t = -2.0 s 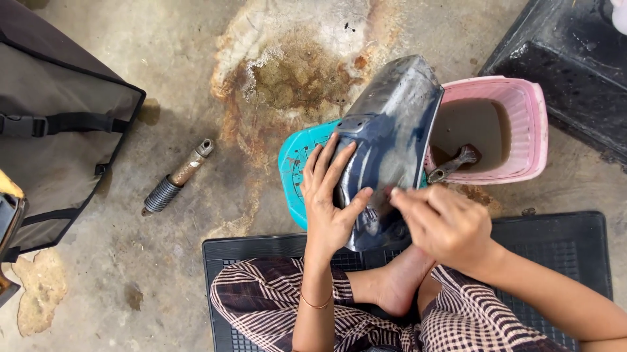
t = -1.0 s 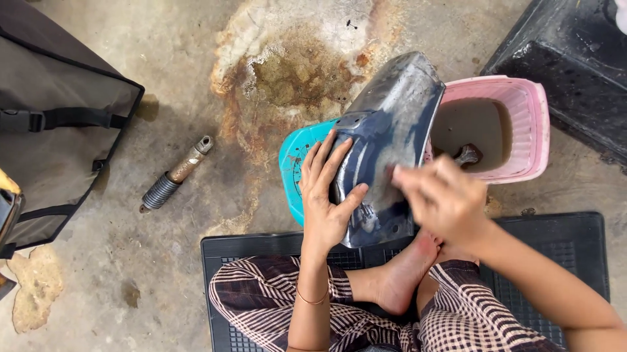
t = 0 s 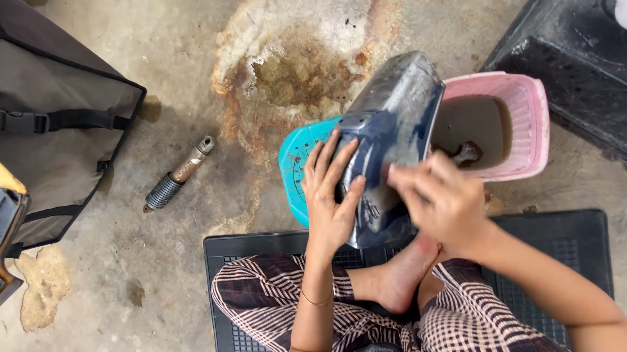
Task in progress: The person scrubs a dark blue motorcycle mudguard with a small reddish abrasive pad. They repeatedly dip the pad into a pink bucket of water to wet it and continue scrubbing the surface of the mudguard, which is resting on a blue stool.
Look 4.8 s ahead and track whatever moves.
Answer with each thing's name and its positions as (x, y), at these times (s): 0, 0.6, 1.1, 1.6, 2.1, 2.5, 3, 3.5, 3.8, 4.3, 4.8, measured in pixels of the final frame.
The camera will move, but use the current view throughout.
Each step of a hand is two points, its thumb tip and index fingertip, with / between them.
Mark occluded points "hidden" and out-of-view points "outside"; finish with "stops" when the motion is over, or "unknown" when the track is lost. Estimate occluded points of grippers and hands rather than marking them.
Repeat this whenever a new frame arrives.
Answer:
small reddish abrasive pad: (386, 172) (391, 164) (381, 190) (377, 188) (389, 151) (373, 185) (388, 148) (386, 158) (386, 160) (380, 172) (373, 190)
right hand: (400, 173)/(393, 173) (400, 165)/(399, 165) (397, 191)/(390, 192) (392, 191)/(384, 192) (399, 153)/(397, 150) (387, 189)/(378, 188) (398, 150)/(396, 153) (398, 159)/(393, 157) (398, 162)/(393, 160) (394, 174)/(390, 172) (386, 193)/(380, 193)

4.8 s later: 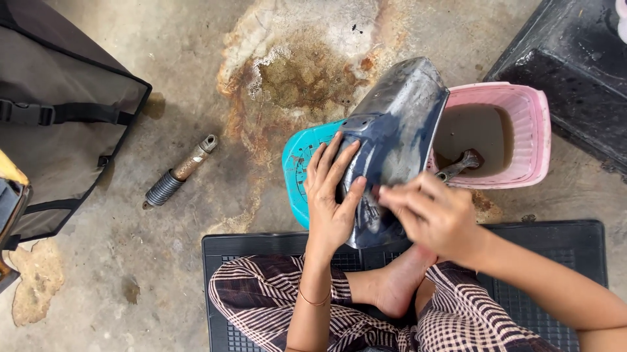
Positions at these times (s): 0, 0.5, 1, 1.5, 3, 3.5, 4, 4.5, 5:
small reddish abrasive pad: (376, 192) (374, 194) (383, 175) (385, 163) (377, 188) (396, 152) (487, 137) (463, 157) (466, 160)
left hand: (366, 176)/(358, 141) (366, 175)/(358, 140) (366, 176)/(358, 140) (365, 177)/(357, 142) (370, 178)/(361, 142) (370, 179)/(361, 143) (383, 185)/(375, 151) (374, 181)/(368, 146) (369, 181)/(364, 148)
right hand: (389, 195)/(383, 194) (388, 194)/(378, 194) (397, 177)/(388, 176) (398, 165)/(392, 163) (391, 190)/(380, 191) (406, 155)/(407, 152) (500, 148)/(493, 138) (481, 163)/(472, 154) (485, 170)/(477, 162)

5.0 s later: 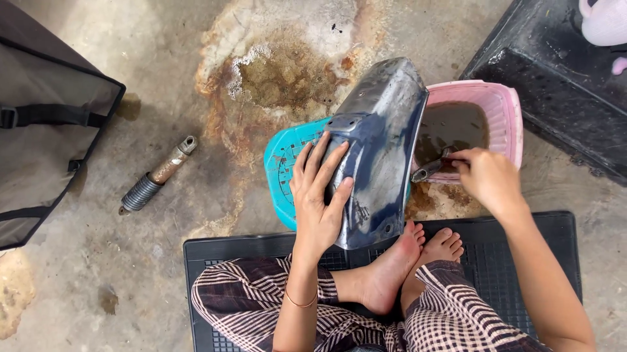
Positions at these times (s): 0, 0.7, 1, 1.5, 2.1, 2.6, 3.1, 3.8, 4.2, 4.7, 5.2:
small reddish abrasive pad: (446, 156) (375, 190) (373, 176) (365, 180) (373, 163) (368, 178) (363, 196) (364, 185) (367, 183) (360, 197) (361, 195)
left hand: (353, 181)/(347, 147) (356, 180)/(350, 144) (353, 182)/(347, 148) (338, 173)/(341, 142) stops
right hand: (464, 166)/(456, 158) (389, 190)/(383, 192) (386, 177)/(383, 176) (377, 181)/(375, 183) (385, 164)/(384, 163) (378, 180)/(378, 180) (374, 197)/(371, 195) (373, 184)/(371, 186) (377, 183)/(376, 182) (372, 200)/(370, 198) (375, 195)/(367, 194)

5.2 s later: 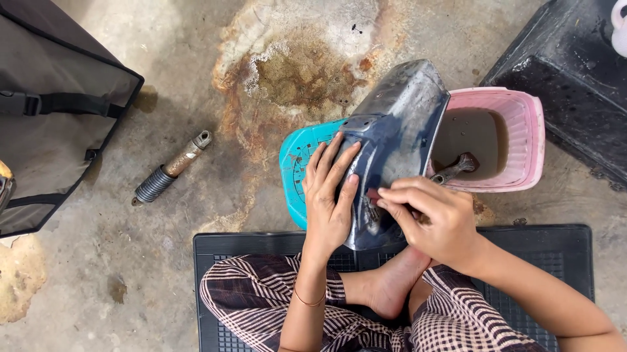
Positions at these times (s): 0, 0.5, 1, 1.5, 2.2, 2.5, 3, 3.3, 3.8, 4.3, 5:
small reddish abrasive pad: (373, 195) (384, 170) (383, 173) (372, 198) (384, 189) (380, 196) (386, 179) (385, 177) (382, 182) (375, 200) (381, 194)
right hand: (387, 196)/(380, 194) (394, 172)/(396, 174) (393, 173)/(394, 174) (384, 200)/(381, 198) (396, 188)/(393, 189) (391, 196)/(388, 195) (395, 179)/(394, 182) (395, 177)/(396, 177) (393, 182)/(391, 184) (385, 199)/(382, 200) (395, 196)/(390, 191)

